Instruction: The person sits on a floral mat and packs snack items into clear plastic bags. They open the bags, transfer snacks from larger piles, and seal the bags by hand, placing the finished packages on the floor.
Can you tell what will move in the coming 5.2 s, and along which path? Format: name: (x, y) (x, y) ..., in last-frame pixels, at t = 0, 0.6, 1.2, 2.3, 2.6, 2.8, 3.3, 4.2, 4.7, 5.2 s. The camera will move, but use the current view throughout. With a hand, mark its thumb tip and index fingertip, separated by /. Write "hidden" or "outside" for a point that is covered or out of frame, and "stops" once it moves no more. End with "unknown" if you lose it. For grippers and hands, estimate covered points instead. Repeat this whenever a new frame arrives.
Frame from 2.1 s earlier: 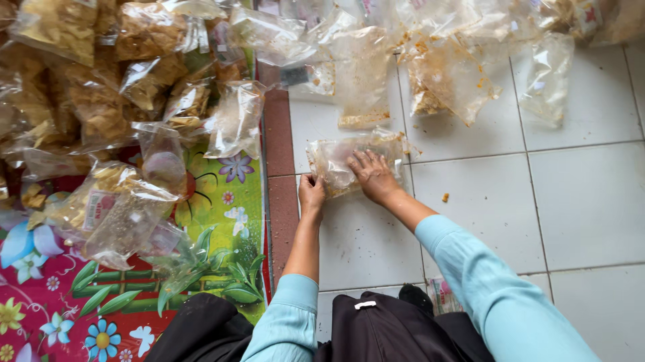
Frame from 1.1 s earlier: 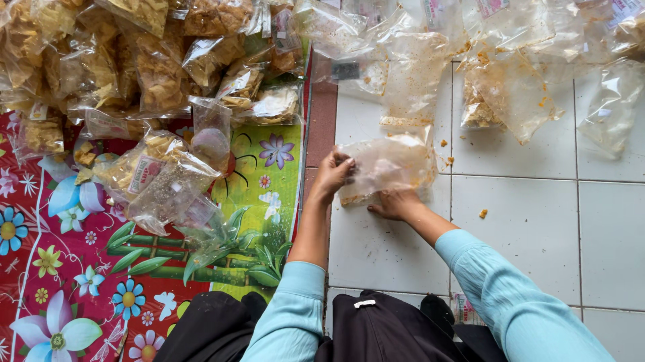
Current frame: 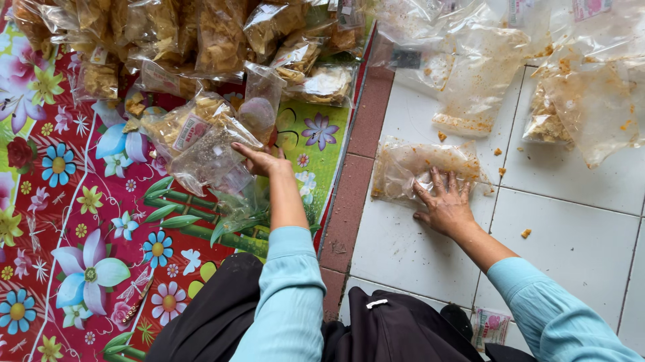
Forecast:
bundle of empty stained plastic bags: (423, 173) (429, 169) (422, 176) (428, 158) (426, 157) (433, 158) (432, 162) (437, 169) (450, 179) (440, 175)
empty clear plastic bag: (210, 159) (384, 132) (418, 157) (433, 154) hidden hidden hidden hidden hidden hidden
small empty clear plastic bag: (260, 103) (260, 103) (260, 103) (260, 103) (260, 103) (260, 103) (267, 90) (457, 160) (474, 178) (456, 160)
left hand: (238, 140)/(255, 151) (406, 157)/(408, 159) (444, 184)/(443, 184) (402, 151)/(387, 154) (389, 157)/(381, 157) (394, 162)/(385, 160) (297, 118)/(279, 95) (421, 175)/(440, 166) (443, 188)/(454, 172) (439, 187)/(421, 151)
right hand: (415, 216)/(413, 182) (419, 207)/(419, 179) (438, 165)/(459, 141) (434, 197)/(440, 161) (427, 176)/(425, 152) (425, 182)/(425, 154) (424, 184)/(422, 157) (436, 188)/(432, 172) (463, 206)/(469, 205) (480, 164)/(489, 166)

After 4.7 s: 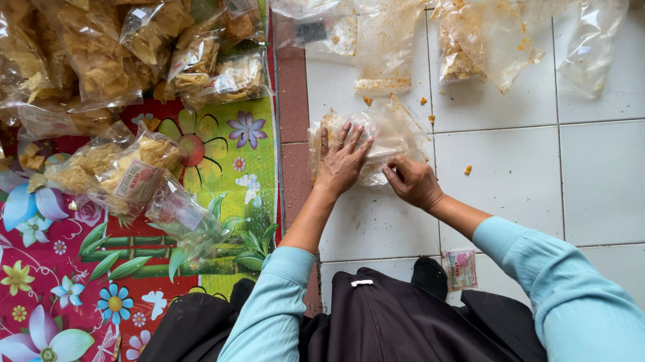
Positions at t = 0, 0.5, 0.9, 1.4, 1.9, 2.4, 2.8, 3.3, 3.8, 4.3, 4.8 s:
bundle of empty stained plastic bags: (368, 148) (358, 146) (361, 146) (361, 147) (360, 148) (361, 147) (354, 149) (350, 149) (356, 152) (358, 147) (349, 157)
small empty clear plastic bag: (383, 143) (362, 130) (363, 141) (362, 142) (360, 141) (358, 142) hidden hidden hidden hidden hidden
empty clear bag with pale label: (186, 221) (186, 221) (186, 221) (186, 221) (186, 221) (186, 221) (173, 227) (242, 193) (349, 134) (359, 138) (362, 149)
left hand: (365, 158)/(372, 139) (363, 157)/(329, 129) (342, 151)/(333, 139) (345, 124)/(333, 129) (331, 129)/(331, 140) (317, 131)/(316, 136) (163, 191)/(138, 217) (227, 172)/(217, 187) (324, 141)/(315, 140) (343, 148)/(335, 153) (329, 186)/(297, 192)
right hand: (385, 171)/(391, 168) (391, 124)/(399, 124) (402, 136)/(409, 134) (395, 135)/(404, 138) (398, 124)/(407, 110) (360, 172)/(348, 150) (355, 173)/(344, 149) (352, 173)/(340, 151) (353, 171)/(345, 147) (364, 192)/(356, 172) (352, 155)/(355, 108)

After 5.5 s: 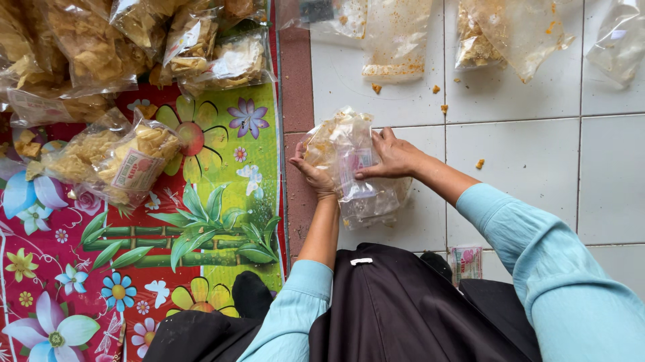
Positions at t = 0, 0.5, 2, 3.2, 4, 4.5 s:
bundle of empty stained plastic bags: (358, 169) (358, 159) (368, 165) (365, 155) (372, 156) (373, 152)
long crumb-stained plastic bag: (397, 38) (397, 38) (387, 112) (376, 156) (383, 160) hidden
left hand: (292, 161)/(302, 142) (368, 161)/(310, 145) (352, 145)/(333, 140) (348, 144)/(333, 141) (349, 141)/(334, 136) (351, 141)/(335, 134)
right hand: (361, 179)/(370, 131) (367, 168)/(368, 120) (431, 134)/(423, 129) (377, 183)/(357, 151) (522, 104)/(512, 87) (540, 79)/(544, 51)

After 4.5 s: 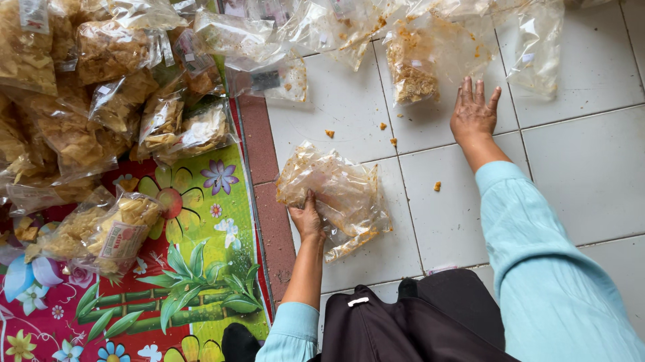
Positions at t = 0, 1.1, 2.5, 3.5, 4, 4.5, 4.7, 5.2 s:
bundle of empty stained plastic bags: (335, 196) (328, 195) (314, 210) (311, 206) (324, 178) (323, 182) (322, 182) (341, 192)
clear bag partly filled with snack crumbs: (411, 67) (395, 72) (454, 230) (459, 256) (463, 278) stops
clear bag with pink label: hidden (395, 20) (395, 20) (384, 69) (402, 153) stops
left hand: (311, 190)/(298, 186) (305, 191)/(291, 188) (291, 207)/(279, 200) (286, 202)/(275, 196) (302, 182)/(295, 167) (309, 183)/(292, 161) (312, 183)/(291, 164) (326, 190)/(319, 175)
right hand: (467, 108)/(464, 85) (404, 41)/(415, 32) (448, 231)/(430, 201) (397, 110)/(397, 113) (370, 178)/(377, 130) (355, 185)/(354, 141) (348, 198)/(352, 142) (351, 180)/(351, 161)

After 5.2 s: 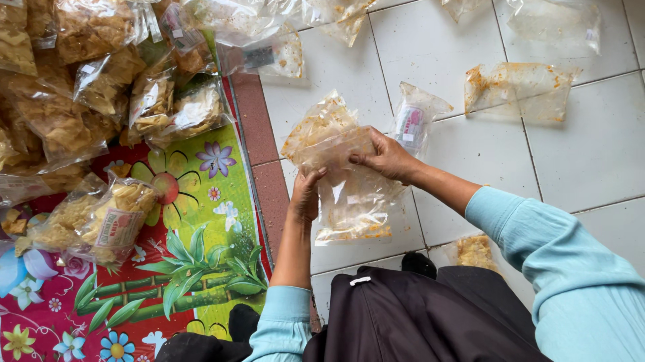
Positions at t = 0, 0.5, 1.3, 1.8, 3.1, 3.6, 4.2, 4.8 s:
bundle of empty stained plastic bags: (341, 171) (343, 156) (319, 155) (330, 154) (340, 147) (350, 153) (350, 168) (346, 168)
left hand: (325, 168)/(317, 153) (343, 173)/(321, 151) (319, 167)/(304, 155) (331, 176)/(303, 155) (333, 178)/(324, 173) (338, 175)/(335, 172) (346, 175)/(334, 176) (341, 159)/(334, 168)
right hand: (351, 158)/(351, 138) (360, 132)/(359, 121) (336, 205)/(314, 201) (347, 200)/(346, 199) (353, 184)/(350, 178) (356, 182)/(347, 167) (364, 189)/(353, 178) (355, 184)/(352, 161)

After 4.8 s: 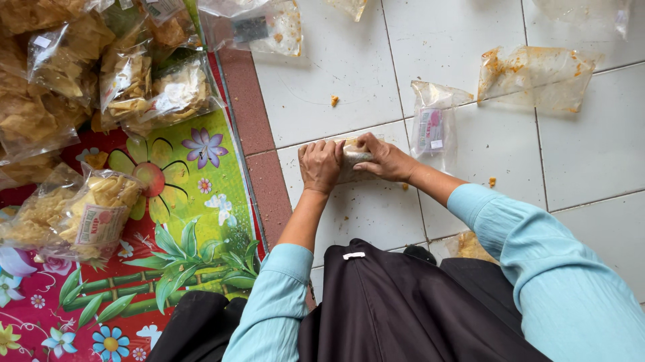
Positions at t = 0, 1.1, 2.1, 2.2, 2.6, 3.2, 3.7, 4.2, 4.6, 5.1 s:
bundle of empty stained plastic bags: (348, 153) (342, 146) (396, 171) (416, 174) (492, 208) (463, 219) (503, 197) (484, 176) (473, 180) (467, 178)
clear bag with pink label: (434, 127) (434, 127) (434, 127) (434, 127) (434, 127) (434, 127) (531, 78) (622, 103) (598, 122) (582, 132)
left hand: (342, 143)/(334, 153) (339, 159)/(347, 153) (412, 180)/(397, 175) (426, 187)/(402, 178) (416, 190)/(413, 162) (448, 175)/(472, 148) (458, 133)/(462, 127) (464, 140)/(465, 135) (451, 166)/(462, 160) (446, 179)/(463, 170)
right hand: (356, 170)/(354, 145) (344, 166)/(363, 146) (396, 198)/(413, 180) (414, 199)/(432, 183) (482, 223)/(502, 213) (463, 242)/(481, 228) (499, 210)/(512, 199) (478, 200)/(503, 183) (471, 200)/(489, 181) (462, 201)/(478, 151)

